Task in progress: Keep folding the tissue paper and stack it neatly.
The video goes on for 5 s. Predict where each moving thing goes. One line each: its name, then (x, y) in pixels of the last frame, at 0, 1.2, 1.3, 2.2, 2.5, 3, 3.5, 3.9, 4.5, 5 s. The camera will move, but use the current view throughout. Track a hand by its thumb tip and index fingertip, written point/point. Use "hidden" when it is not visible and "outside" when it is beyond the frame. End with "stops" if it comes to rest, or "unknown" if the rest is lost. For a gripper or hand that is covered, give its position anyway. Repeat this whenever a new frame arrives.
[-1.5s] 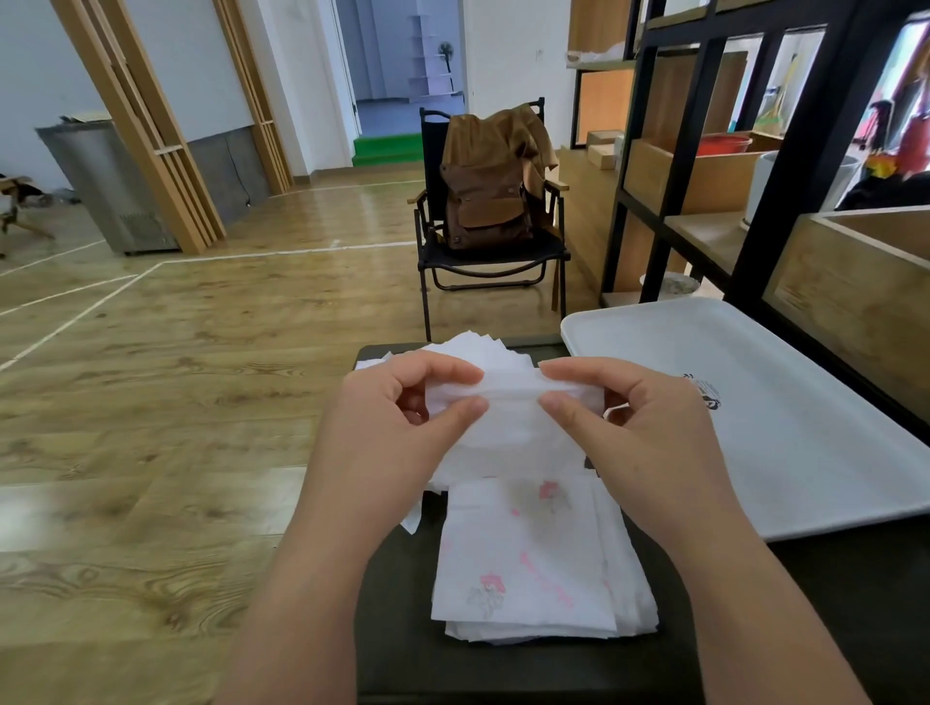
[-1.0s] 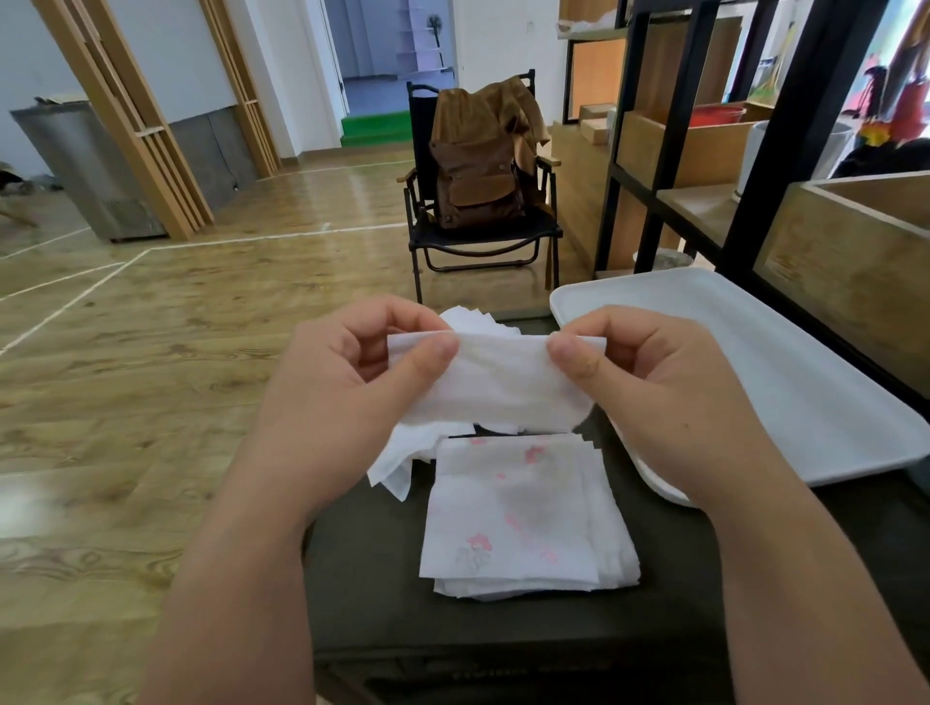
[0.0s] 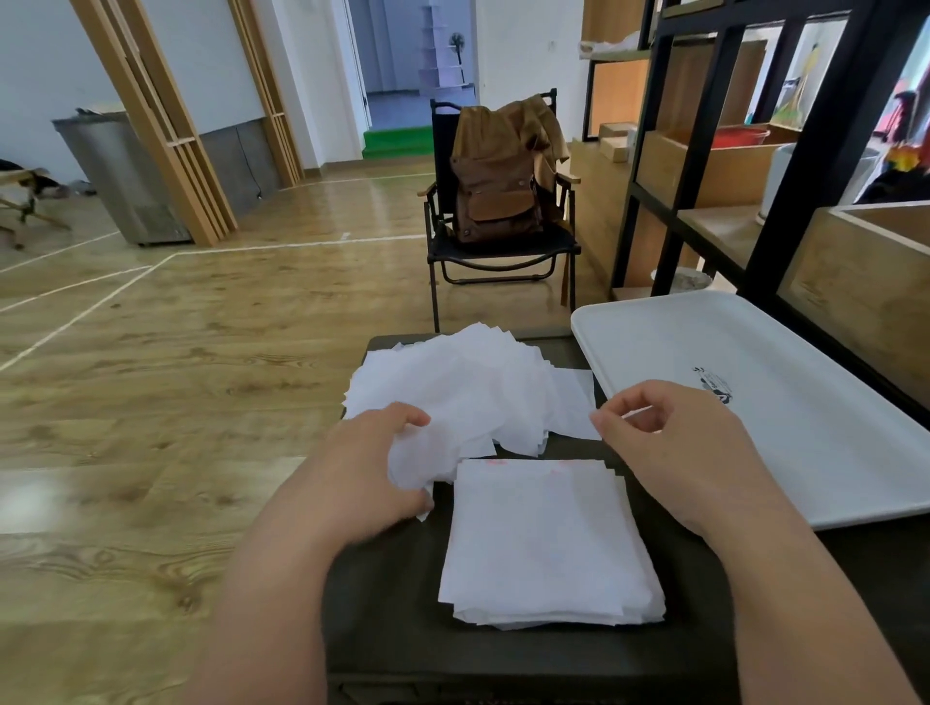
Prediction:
plain white tissue: (433, 436) (443, 433) (449, 435) (440, 431) (398, 339) (432, 473) (422, 454) (482, 421) (490, 425) (508, 396)
left hand: (428, 494)/(435, 413) (461, 451)/(456, 409) (448, 439)/(454, 422) (424, 418)/(428, 425) (385, 331)/(388, 345) (412, 350)/(422, 375) (406, 348)/(415, 358) (400, 330)/(431, 322) (454, 393)/(454, 369) (443, 349)/(451, 365)
right hand: (592, 406)/(601, 418) (586, 409)/(589, 423) (585, 407)/(588, 421) (588, 406)/(590, 419) (577, 402)/(577, 410) (518, 416)/(495, 343) (477, 442)/(480, 397) (532, 389)/(543, 336) (544, 391)/(537, 357) (582, 347)/(568, 359)

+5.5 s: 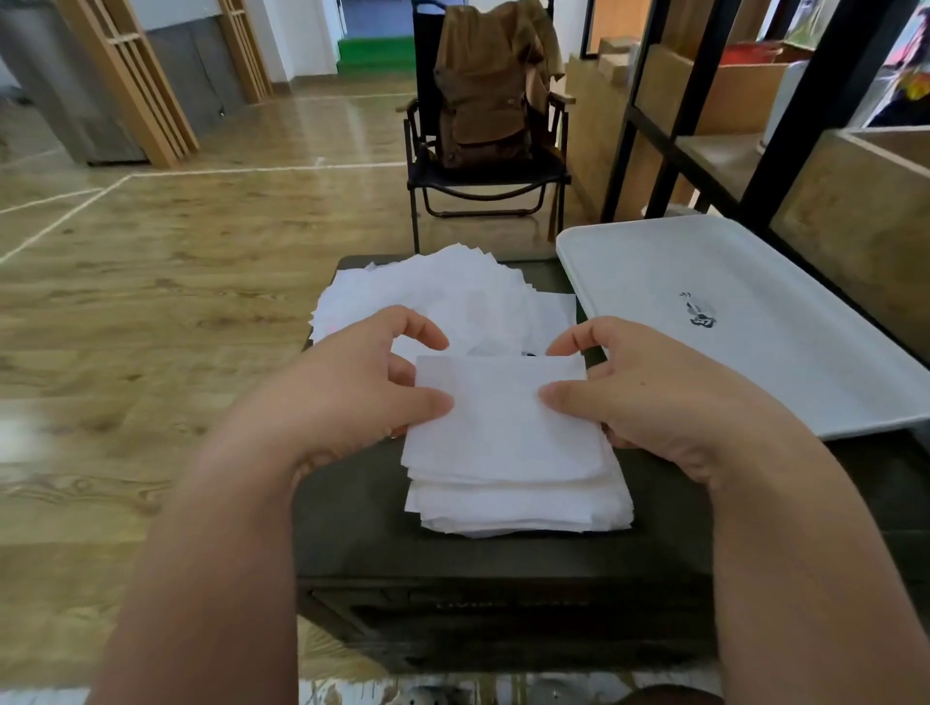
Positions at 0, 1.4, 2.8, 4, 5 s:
plain white tissue: (503, 417) (517, 446) (517, 446) hidden hidden
pink flower-print tissue: hidden (394, 361) (422, 265) (509, 444) (513, 446)
left hand: (452, 396)/(452, 348) (360, 315)/(355, 326) (403, 238)/(420, 208) (461, 412)/(477, 382) (395, 405)/(410, 374)
right hand: (527, 387)/(540, 357) (540, 330)/(566, 315) (503, 310)/(511, 237) (532, 380)/(546, 404) (544, 341)/(566, 345)

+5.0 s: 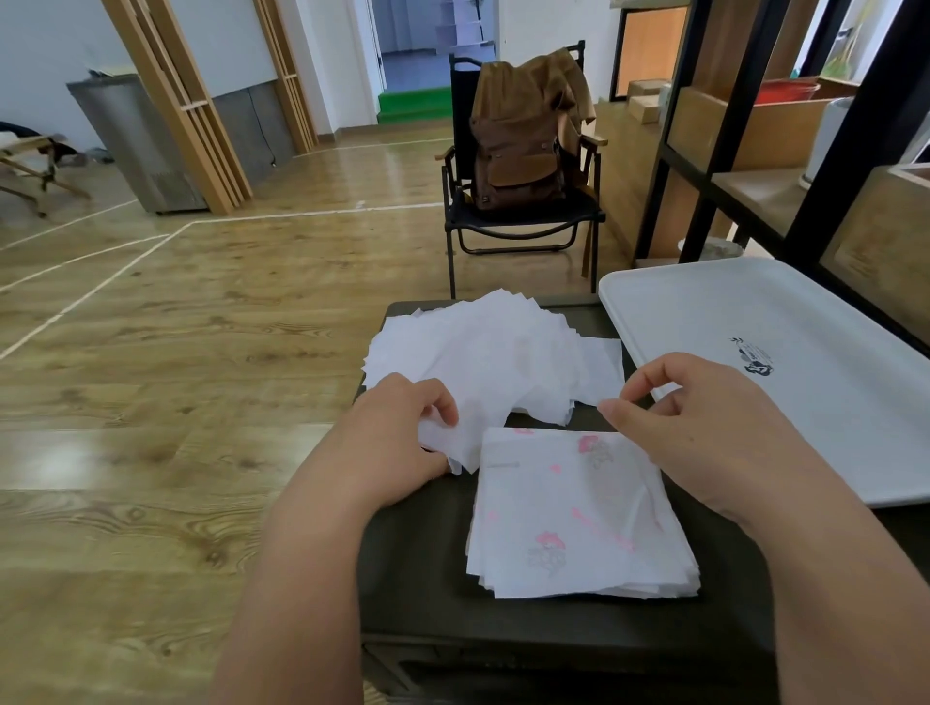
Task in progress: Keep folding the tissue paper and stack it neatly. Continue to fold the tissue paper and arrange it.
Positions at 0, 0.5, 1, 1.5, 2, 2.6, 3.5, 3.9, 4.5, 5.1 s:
pink flower-print tissue: (468, 400) (468, 400) (462, 388) (441, 298) (495, 384) (536, 385) (542, 373) (553, 376) (596, 459) (576, 512)
left hand: (445, 453)/(460, 423) (436, 444)/(459, 417) (446, 366)/(459, 383) (412, 292)/(437, 283) (395, 268)/(431, 270) (483, 333)/(487, 312) (487, 312)/(498, 311) (498, 307)/(507, 310) (526, 378)/(493, 423) (495, 425)/(472, 464)
right hand: (595, 393)/(618, 397) (594, 389)/(619, 395) (597, 381)/(613, 388) (585, 370)/(593, 354) (529, 357)/(511, 340) (579, 333)/(596, 307) (636, 313)/(589, 301) (654, 296)/(600, 287) (604, 334)/(600, 384) (581, 391)/(607, 411)

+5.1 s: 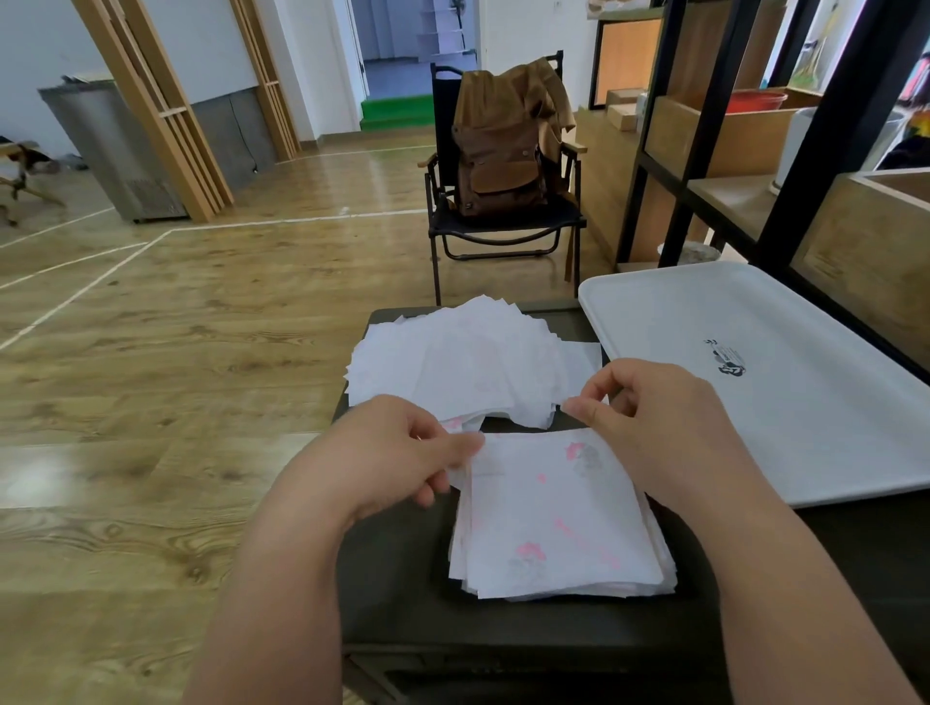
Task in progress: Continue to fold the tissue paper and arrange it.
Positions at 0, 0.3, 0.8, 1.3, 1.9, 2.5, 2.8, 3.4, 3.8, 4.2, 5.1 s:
pink flower-print tissue: (462, 378) (462, 378) (459, 378) (433, 355) (469, 376) (498, 383) (500, 380) (566, 407) (552, 514) (559, 512) (564, 519)
left hand: (477, 430)/(454, 469) (422, 430)/(436, 370) (439, 415)/(442, 350) (383, 317)/(420, 343) (425, 306)/(473, 336) (466, 344)/(471, 322) (460, 331)/(467, 304) (493, 324)/(480, 307) (505, 464)/(486, 432) (461, 419)/(472, 354) (447, 340)/(460, 347)
right hand: (561, 395)/(587, 414) (597, 340)/(599, 372) (595, 342)/(589, 370) (586, 341)/(578, 368) (525, 366)/(542, 303) (544, 354)/(543, 327) (546, 341)/(543, 329) (603, 300)/(578, 323) (576, 448)/(592, 462) (584, 431)/(607, 441) (585, 357)/(592, 377)

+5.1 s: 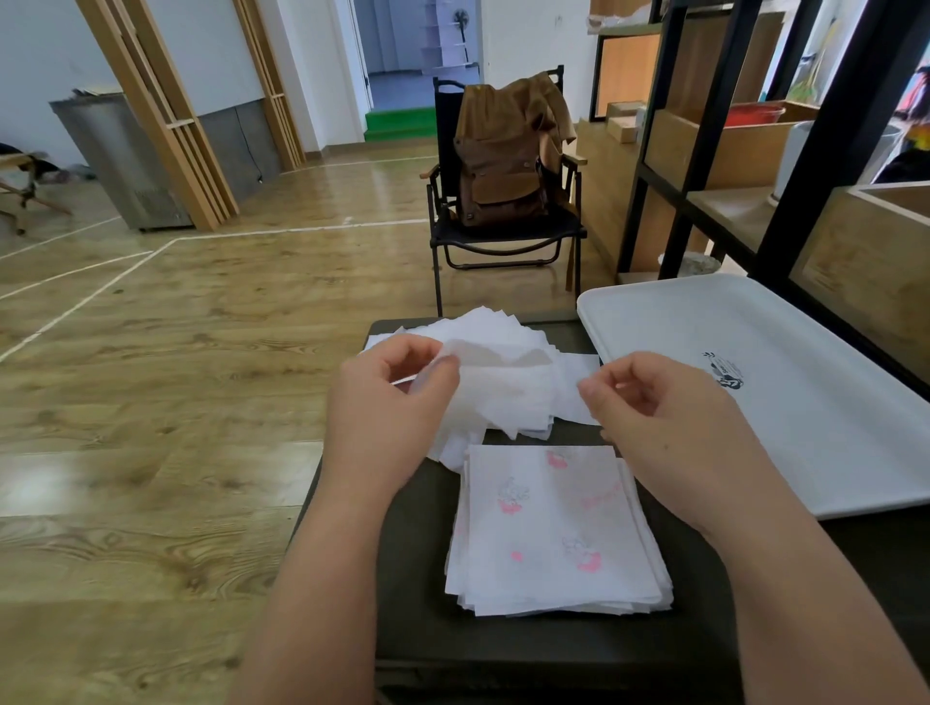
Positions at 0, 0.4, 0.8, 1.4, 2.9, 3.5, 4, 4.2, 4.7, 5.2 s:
plain white tissue: (491, 382) (496, 376) (535, 416) (527, 416) (560, 538) stops
plain white tissue: hidden hidden hidden hidden (495, 391) (507, 375) (518, 419) (522, 394) (524, 412) (551, 404)
left hand: (445, 353)/(458, 360) (445, 324)/(472, 322) (489, 361)/(497, 324) (484, 371)/(489, 353) (474, 388)/(482, 387) (440, 298)/(464, 306) (443, 316)/(459, 299) (495, 365)/(493, 334) (487, 360)/(504, 353) (504, 335)/(509, 339)
right hand: (581, 371)/(588, 391) (533, 368)/(576, 300) (571, 353)/(571, 310) (556, 373)/(554, 361) (567, 413)/(613, 369) (534, 384)/(579, 292) (578, 353)/(593, 300) (575, 372)/(578, 296) (560, 376)/(560, 357) (601, 342)/(587, 338)

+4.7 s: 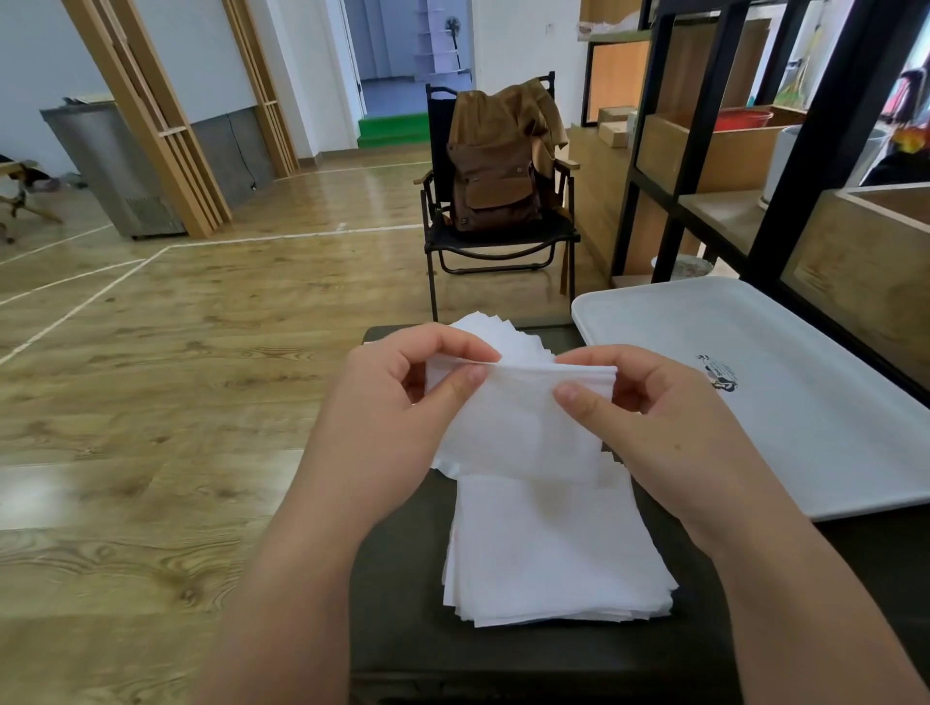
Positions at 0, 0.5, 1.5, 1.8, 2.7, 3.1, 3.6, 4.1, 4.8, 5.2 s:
plain white tissue: (520, 419) (547, 411) (554, 537) stops
pink flower-print tissue: hidden hidden (465, 414) (459, 418) (439, 414) (388, 346) (431, 364) (490, 406) (529, 384) (559, 512)
left hand: (482, 366)/(499, 359) (498, 342)/(504, 345) (463, 415)/(459, 358) (427, 391)/(439, 361) (414, 431)/(449, 396) (360, 326)/(395, 366) (347, 291)/(415, 299) (466, 361)/(464, 332) (489, 334)/(493, 337) (498, 458)/(491, 435)
right hand: (556, 382)/(556, 362) (595, 347)/(582, 343) (569, 419)/(589, 422) (563, 416)/(580, 423) (573, 409)/(587, 419) (577, 402)/(586, 411) (483, 408)/(503, 322) (547, 372)/(549, 339) (600, 316)/(594, 317) (569, 458)/(571, 414)

